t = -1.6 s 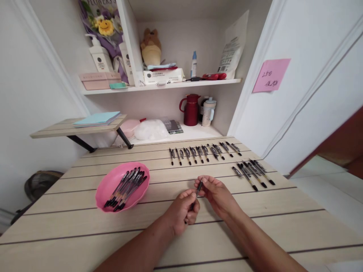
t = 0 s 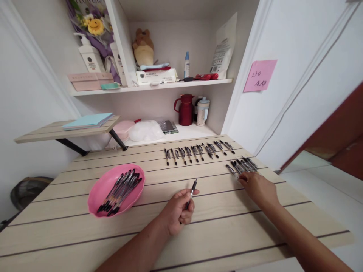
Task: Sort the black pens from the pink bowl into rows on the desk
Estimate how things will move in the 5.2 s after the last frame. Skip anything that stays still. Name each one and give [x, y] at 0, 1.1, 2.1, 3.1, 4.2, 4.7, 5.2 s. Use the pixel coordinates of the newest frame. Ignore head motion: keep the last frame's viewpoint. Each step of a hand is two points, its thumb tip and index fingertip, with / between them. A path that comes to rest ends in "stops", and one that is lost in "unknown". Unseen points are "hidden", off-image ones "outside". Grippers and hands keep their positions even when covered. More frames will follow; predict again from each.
black gel pen: [190, 196] [192, 190] [235, 176] stops
clear and black pen cap: hidden hidden hidden hidden [195, 183] [209, 172] [226, 171]
left hand: [192, 193]/[197, 193] [187, 190]/[189, 186] [190, 192]/[195, 190] [121, 191]/[118, 192] [195, 193]/[196, 195] [196, 199]/[199, 201] [195, 198]/[198, 199]
right hand: [242, 179]/[240, 180] [202, 204]/[201, 208] [240, 184]/[242, 189] [247, 205]/[247, 206] [197, 178]/[192, 178] [213, 169]/[210, 167] [227, 177]/[228, 176]

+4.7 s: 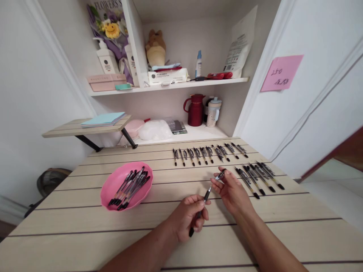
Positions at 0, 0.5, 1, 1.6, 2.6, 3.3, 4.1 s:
clear and black pen cap: [220, 175] [237, 175] [236, 177] stops
right hand: [224, 172]/[220, 170] [239, 181]/[239, 181] [240, 180]/[241, 184] [206, 186]/[209, 194] [206, 184]/[205, 193] [205, 185]/[204, 192] [223, 179]/[222, 178]

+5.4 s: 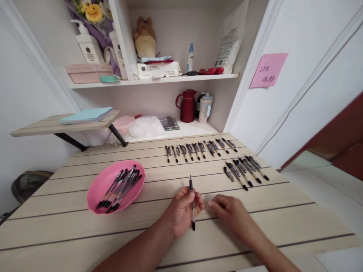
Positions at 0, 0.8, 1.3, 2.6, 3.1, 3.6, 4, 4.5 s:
black gel pen: [192, 203] [212, 182] [234, 174] [205, 187] [206, 186] [228, 179] stops
left hand: [195, 194]/[194, 193] [197, 196]/[199, 186] [201, 200]/[203, 189] [202, 176]/[200, 180] [203, 176]/[204, 177] [205, 184]/[206, 180] stops
right hand: [211, 201]/[217, 212] [224, 191]/[225, 194] [244, 193]/[243, 193] [216, 205]/[212, 206] [218, 201]/[214, 206] [236, 188]/[239, 196] [236, 187]/[239, 194] [234, 188]/[238, 192]

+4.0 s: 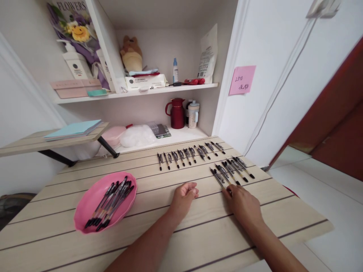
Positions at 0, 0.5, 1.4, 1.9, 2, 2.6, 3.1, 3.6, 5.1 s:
black gel pen: hidden hidden hidden [103, 181] [126, 178] [180, 210] [181, 209] [180, 212] [181, 217]
clear and black pen cap: hidden hidden hidden [107, 174] [131, 171] [184, 188] [185, 186] [215, 165] [207, 182]
left hand: [197, 190]/[198, 185] [195, 191]/[196, 185] [110, 199]/[109, 199] [110, 182]/[112, 183] [130, 182]/[134, 182] [183, 200]/[187, 206] [185, 200]/[186, 205] [184, 202]/[189, 199] [187, 206]/[186, 206]
right hand: [226, 190]/[229, 196] [225, 191]/[229, 195] [218, 210]/[220, 215] [216, 208]/[217, 215] [210, 204]/[212, 213] [184, 189]/[183, 196] [185, 189]/[185, 195] [209, 172]/[209, 169] [188, 189]/[191, 195]

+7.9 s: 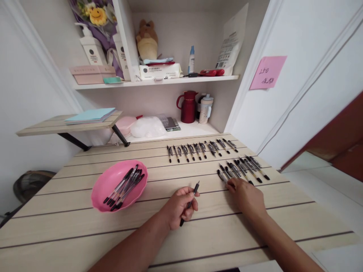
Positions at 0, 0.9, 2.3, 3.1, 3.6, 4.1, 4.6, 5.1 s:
black gel pen: [189, 204] [193, 190] [223, 181] stops
black gel pen: hidden hidden hidden hidden [185, 189] [189, 196] stops
clear and black pen cap: hidden hidden hidden hidden [190, 169] [194, 178] stops
left hand: [195, 195]/[197, 196] [189, 188]/[189, 183] [184, 185]/[185, 181] [125, 184]/[123, 186] [186, 191]/[181, 188] [194, 195]/[192, 192] [193, 194]/[193, 194] [194, 195]/[193, 195]
right hand: [229, 185]/[230, 187] [206, 205]/[204, 211] [224, 198]/[226, 203] [211, 208]/[213, 216] [205, 183]/[199, 190] [195, 175]/[197, 183] [195, 177]/[195, 184] [193, 179]/[193, 182]

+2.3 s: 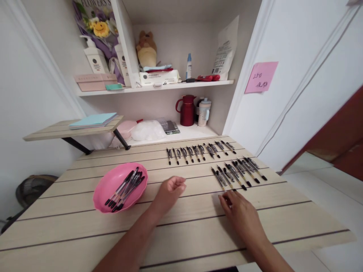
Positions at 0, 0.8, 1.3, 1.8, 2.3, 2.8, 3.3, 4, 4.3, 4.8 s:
black gel pen: hidden hidden [183, 190] [187, 196] [188, 198] [188, 198] [188, 198] [186, 200] [187, 200] [189, 204]
clear and black pen cap: hidden hidden [188, 170] [192, 179] [193, 180] [193, 180] [195, 178] [212, 178] [210, 180] hidden
left hand: [183, 186]/[184, 182] [126, 186]/[124, 188] [184, 191]/[180, 189] [193, 196]/[191, 193] [191, 195]/[192, 195] [192, 195]/[191, 195] [191, 196]/[196, 193] [191, 196]/[195, 190] [191, 197]/[195, 191] [195, 202]/[195, 195]
right hand: [222, 198]/[224, 203] [210, 208]/[211, 216] [203, 183]/[197, 191] [193, 176]/[195, 184] [193, 178]/[194, 185] [192, 180]/[192, 183] [199, 177]/[195, 172] [216, 182]/[216, 184] [214, 184]/[215, 188] [199, 180]/[200, 187]

